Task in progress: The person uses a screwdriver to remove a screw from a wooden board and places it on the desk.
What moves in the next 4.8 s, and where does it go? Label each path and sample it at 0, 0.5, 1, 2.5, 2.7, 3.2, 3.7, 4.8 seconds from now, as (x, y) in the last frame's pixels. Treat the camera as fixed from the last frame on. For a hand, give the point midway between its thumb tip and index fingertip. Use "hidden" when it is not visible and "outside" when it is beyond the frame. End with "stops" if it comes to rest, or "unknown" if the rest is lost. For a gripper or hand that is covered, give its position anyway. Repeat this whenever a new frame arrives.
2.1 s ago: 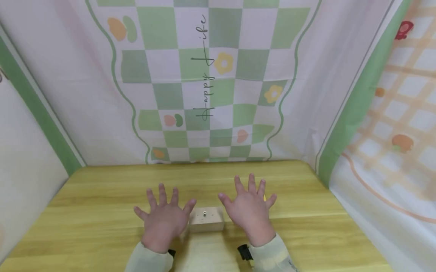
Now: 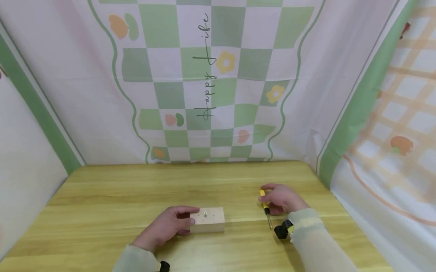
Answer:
yellow-handled screwdriver: (266, 206) (267, 204) (256, 185) (209, 194) (207, 194) (205, 195) (205, 196) (206, 189)
right hand: (269, 195) (272, 194) (267, 175) (216, 183) (214, 185) (214, 186) (212, 191) (212, 184)

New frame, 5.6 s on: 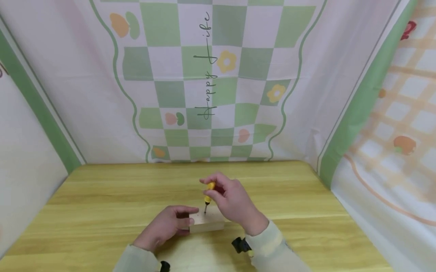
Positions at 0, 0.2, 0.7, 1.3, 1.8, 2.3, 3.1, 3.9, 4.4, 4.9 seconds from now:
right hand: (213, 188) (212, 186) (211, 187) (206, 190) (210, 186) (211, 195) (206, 188) (208, 192) (210, 183) (204, 197)

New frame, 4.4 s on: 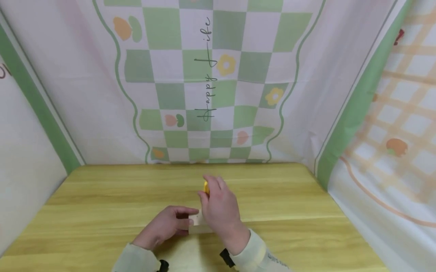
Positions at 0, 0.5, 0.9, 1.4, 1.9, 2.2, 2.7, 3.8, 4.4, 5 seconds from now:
yellow-handled screwdriver: (206, 190) (203, 201) (207, 193) (207, 189) (203, 196) (208, 197) (208, 191) (206, 193) (206, 199) (203, 193)
right hand: (209, 183) (204, 197) (209, 183) (211, 181) (204, 187) (210, 187) (212, 184) (209, 186) (208, 188) (204, 188)

